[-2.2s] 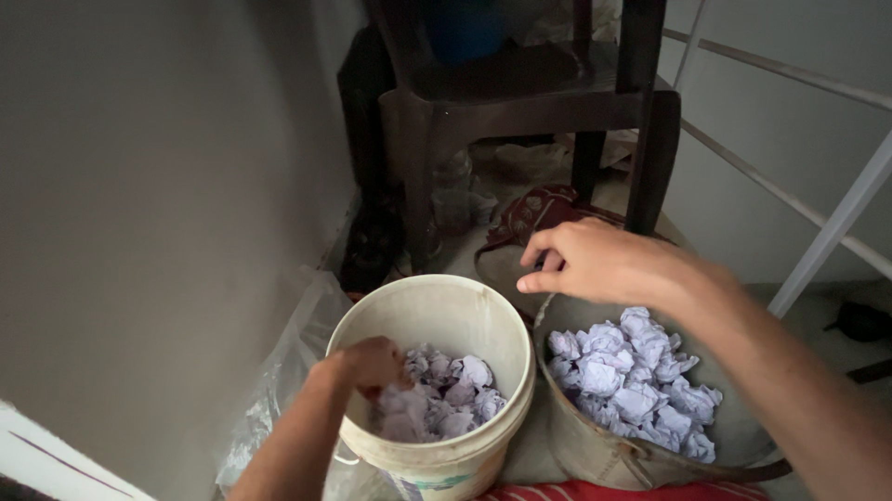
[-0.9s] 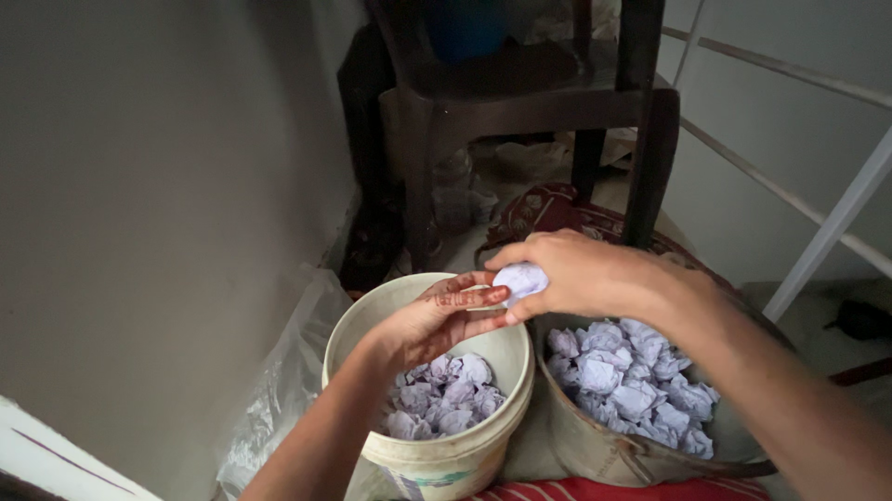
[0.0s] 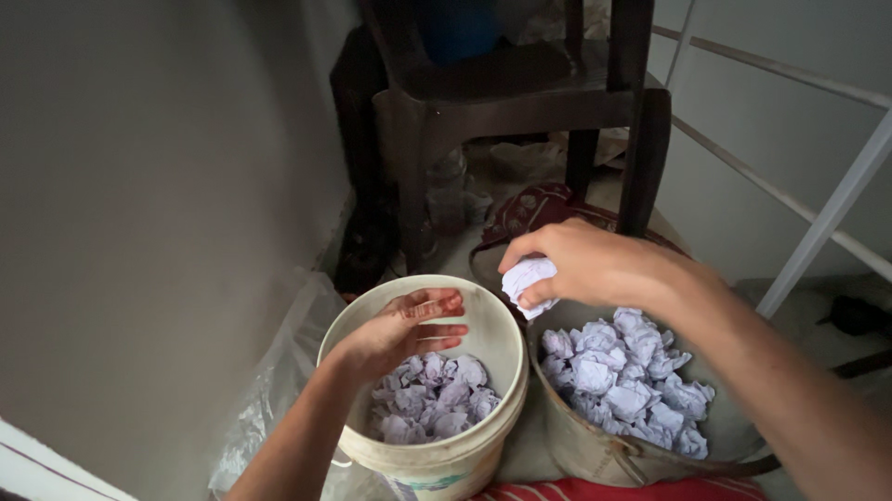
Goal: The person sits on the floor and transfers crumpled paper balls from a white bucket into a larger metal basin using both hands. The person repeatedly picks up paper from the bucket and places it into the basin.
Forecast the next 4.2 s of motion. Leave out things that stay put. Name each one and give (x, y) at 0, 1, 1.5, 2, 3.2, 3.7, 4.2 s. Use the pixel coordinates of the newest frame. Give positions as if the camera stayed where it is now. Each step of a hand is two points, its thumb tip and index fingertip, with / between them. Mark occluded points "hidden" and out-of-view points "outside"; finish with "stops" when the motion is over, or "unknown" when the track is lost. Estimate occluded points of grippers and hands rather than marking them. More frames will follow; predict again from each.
crumpled paper ball: (530, 285) (622, 265) (593, 334) stops
crumpled paper ball: hidden hidden hidden hidden (403, 424) (421, 376) (445, 306)
left hand: (441, 301)/(455, 297) (407, 401)/(402, 385) (406, 404)/(402, 385) (416, 409)/(413, 391) (414, 442)/(410, 434) (428, 356)/(434, 359) (425, 292)/(438, 291)
right hand: (516, 308)/(507, 274) (598, 285)/(592, 252) (618, 276)/(613, 241) (562, 294)/(557, 270) (509, 369)/(502, 344) (512, 368)/(504, 345) (515, 364)/(494, 280)

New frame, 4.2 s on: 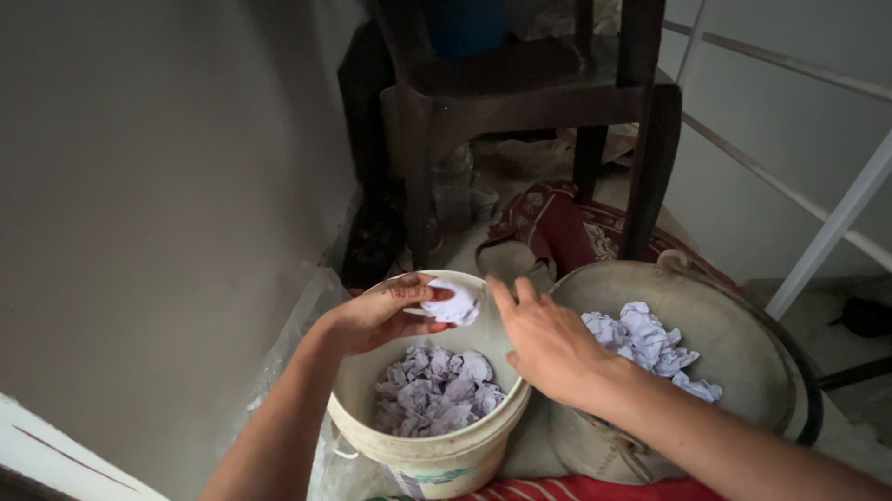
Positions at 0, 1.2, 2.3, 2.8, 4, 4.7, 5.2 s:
crumpled paper ball: (452, 302) (516, 313) (672, 340) (676, 383) hidden hidden hidden
crumpled paper ball: hidden hidden hidden hidden hidden (438, 305) (528, 277)
left hand: (431, 288)/(445, 287) (459, 277)/(477, 307) (439, 353)/(425, 371) (432, 376)/(431, 367) (453, 377)/(457, 355) (426, 291)/(420, 297) (512, 284)/(504, 268)
right hand: (521, 361)/(500, 277) (495, 327)/(502, 308) (655, 355)/(647, 323) (647, 345)/(630, 316) (566, 267)/(548, 280) (549, 261)/(528, 283) (556, 248)/(533, 282)

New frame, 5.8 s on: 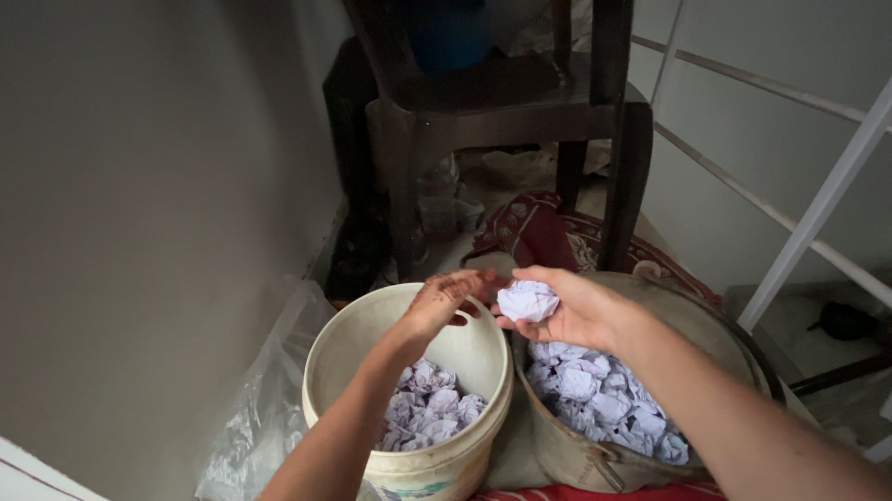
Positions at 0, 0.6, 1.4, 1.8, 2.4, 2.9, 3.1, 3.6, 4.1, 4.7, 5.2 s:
crumpled paper ball: (527, 301) (590, 301) (641, 353) hidden hidden hidden hidden hidden hidden hidden hidden
crumpled paper ball: hidden hidden hidden hidden hidden hidden (415, 370) (444, 271) (518, 286) (555, 278) (612, 281)
left hand: (480, 277)/(495, 280) (431, 336)/(426, 350) (408, 401)/(394, 389) (406, 435)/(391, 419) (412, 456)/(405, 435) (414, 415)/(410, 394) (413, 368)/(414, 362) (421, 277)/(437, 259) (497, 286)/(512, 276) (488, 285)/(503, 268) (426, 314)/(439, 313)
right hand: (519, 270)/(500, 299) (576, 271)/(580, 299) (595, 324)/(617, 282) (577, 282)/(586, 279) (567, 290)/(576, 294) (566, 287)/(573, 293) (563, 260)/(554, 278) (545, 248)/(525, 267) (522, 242)/(504, 276) (546, 240)/(538, 269) (592, 254)/(603, 276)

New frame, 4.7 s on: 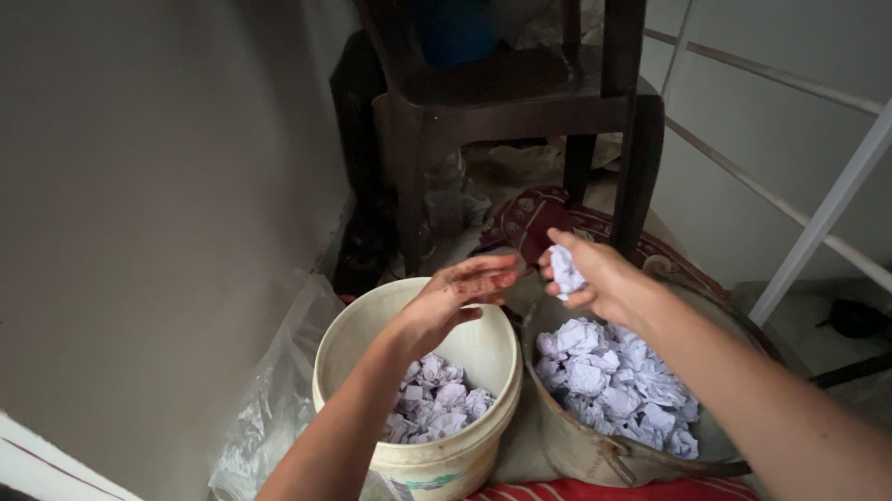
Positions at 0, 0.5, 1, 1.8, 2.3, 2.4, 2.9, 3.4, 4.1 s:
crumpled paper ball: (564, 271) (622, 275) (637, 346) (628, 410) stops
crumpled paper ball: hidden hidden hidden hidden hidden hidden hidden (409, 382) (478, 281)
left hand: (496, 280)/(510, 262) (433, 309)/(445, 308) (421, 371)/(415, 359) (398, 390)/(389, 366) (403, 406)/(386, 367) (403, 409)/(390, 376) (397, 419)/(389, 413) (412, 376)/(413, 375) (430, 279)/(449, 276)
right hand: (554, 234)/(546, 263) (600, 248)/(611, 270) (599, 324)/(616, 357) (597, 290)/(610, 313) (548, 282)/(559, 305) (547, 286)/(559, 308) (553, 292)/(564, 312) (548, 289)/(561, 305) (525, 234)/(512, 283)

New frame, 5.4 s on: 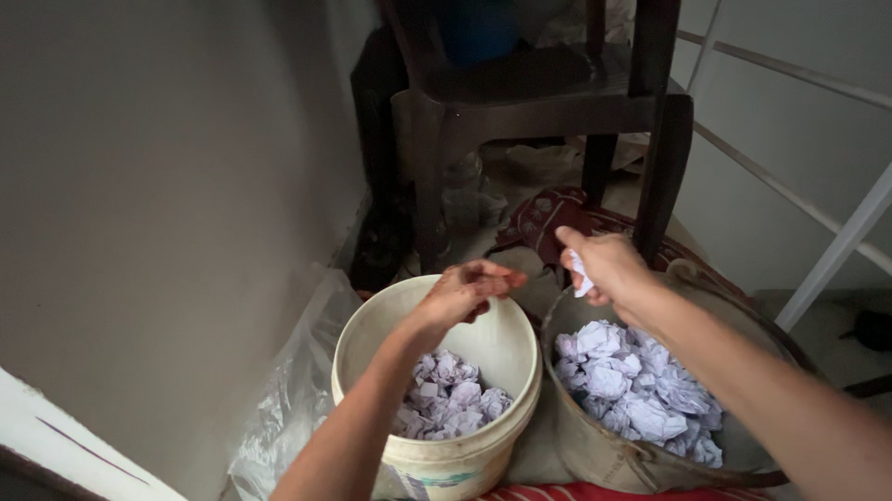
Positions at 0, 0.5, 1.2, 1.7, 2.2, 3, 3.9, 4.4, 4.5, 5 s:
crumpled paper ball: (580, 274) (626, 274) (654, 388) stops
crumpled paper ball: hidden hidden hidden hidden hidden hidden hidden (426, 374) (440, 351) (508, 281)
left hand: (506, 284)/(512, 279) (451, 317)/(439, 325) (417, 376)/(410, 376) (429, 374)/(419, 350) (438, 383)/(426, 346) (431, 382)/(414, 365) (397, 394)/(412, 396) (421, 363)/(425, 359) (422, 340)/(438, 336) (477, 275)/(497, 269)
right hand: (563, 232)/(569, 270) (615, 234)/(621, 269) (642, 283)/(632, 294) (603, 284)/(593, 298) (584, 290)/(574, 302) (574, 300)/(565, 309) (568, 297)/(562, 304) (549, 296)/(544, 303) (549, 286)/(545, 294) (550, 230)/(530, 260)

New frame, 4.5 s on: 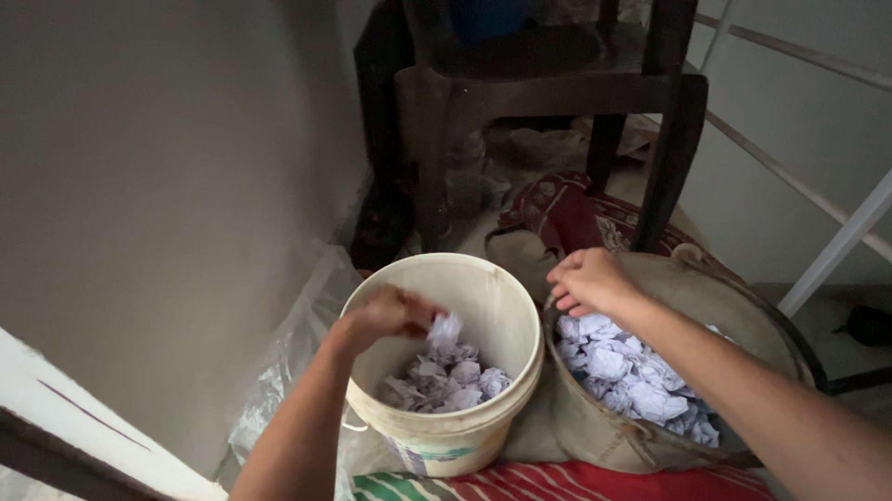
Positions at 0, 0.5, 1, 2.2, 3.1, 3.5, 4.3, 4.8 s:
crumpled paper ball: (445, 330) (517, 259) (545, 280) (643, 270) (612, 264) (617, 273) (613, 262) (595, 281)
left hand: (427, 318)/(442, 315) (486, 252)/(506, 248) (525, 270)/(529, 261) (452, 292)/(448, 299) (441, 324)/(432, 323) (442, 327)/(430, 328) (435, 335)/(422, 333) (434, 341)/(422, 333)
right hand: (556, 269)/(551, 277) (561, 210)/(539, 241) (526, 238)/(515, 255) (628, 214)/(643, 272) (596, 270)/(613, 263) (603, 265)/(606, 274) (610, 274)/(613, 261) (586, 297)/(573, 297)

